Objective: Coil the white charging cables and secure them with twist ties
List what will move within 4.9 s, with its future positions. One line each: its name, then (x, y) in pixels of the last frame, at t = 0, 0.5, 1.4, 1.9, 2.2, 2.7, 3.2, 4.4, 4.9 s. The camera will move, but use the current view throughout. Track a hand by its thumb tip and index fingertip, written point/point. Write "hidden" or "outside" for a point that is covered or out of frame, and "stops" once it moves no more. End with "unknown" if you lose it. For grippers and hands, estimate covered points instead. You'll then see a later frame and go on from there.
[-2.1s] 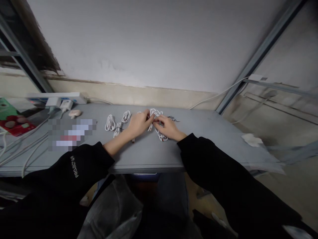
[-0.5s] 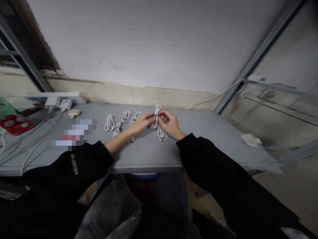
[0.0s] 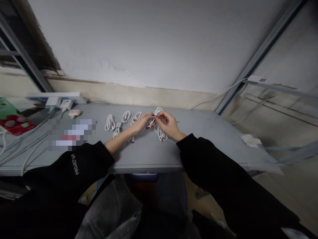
left hand: (155, 118)/(155, 123) (154, 117)/(160, 118) (159, 119)/(161, 114) (156, 116)/(155, 114) (156, 114)/(155, 115) (153, 111)/(153, 116) (152, 113)/(151, 114) (155, 112)/(154, 111) (155, 107)/(153, 113)

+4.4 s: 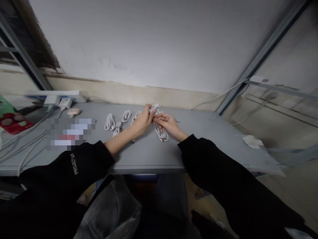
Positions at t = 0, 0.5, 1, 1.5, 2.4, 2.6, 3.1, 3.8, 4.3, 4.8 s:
coiled white charging cable: (153, 112) (154, 115) (155, 117) (151, 116) (144, 128) (144, 129) (141, 132) (147, 136) stops
coiled white charging cable: (133, 140) (133, 140) (133, 140) (133, 140) (133, 140) (133, 140) (133, 140) (133, 140) (133, 140) (137, 130)
black twist tie: hidden (156, 115) (160, 112) (178, 102) (170, 118) stops
left hand: (156, 111)/(154, 110) (156, 107)/(154, 113) (158, 107)/(156, 116) (157, 109)/(153, 117) (151, 119)/(150, 119) (151, 122)/(150, 118) (148, 123)/(148, 122) (153, 123)/(150, 125) (141, 125)/(135, 121) unknown
right hand: (153, 118)/(155, 119) (157, 116)/(155, 116) (162, 112)/(160, 114) (177, 105)/(176, 107) (175, 119)/(176, 121) stops

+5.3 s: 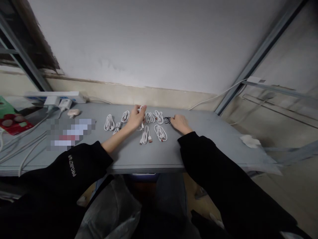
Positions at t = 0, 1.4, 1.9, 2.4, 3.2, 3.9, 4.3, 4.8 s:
coiled white charging cable: (141, 117) hidden (150, 122) (151, 121) (152, 122) (155, 120) stops
right hand: (172, 118)/(173, 121) (152, 122)/(152, 118) (151, 121)/(152, 121) (154, 119)/(156, 121) (155, 121)/(155, 121) (158, 119)/(158, 119) (157, 117)/(155, 113) (156, 117)/(153, 114)

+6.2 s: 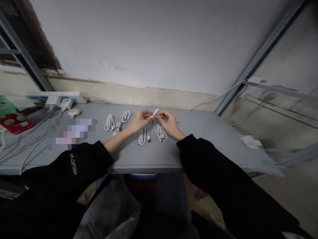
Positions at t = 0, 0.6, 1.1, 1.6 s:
black twist tie: (154, 117) (154, 112) (155, 112) (160, 111)
left hand: (155, 119)/(154, 116) (152, 113)/(153, 112) (154, 113)/(153, 113) (153, 110)/(154, 111)
right hand: (156, 115)/(157, 117) (159, 113)/(160, 113) (159, 113)/(159, 114) (163, 112)/(162, 112)

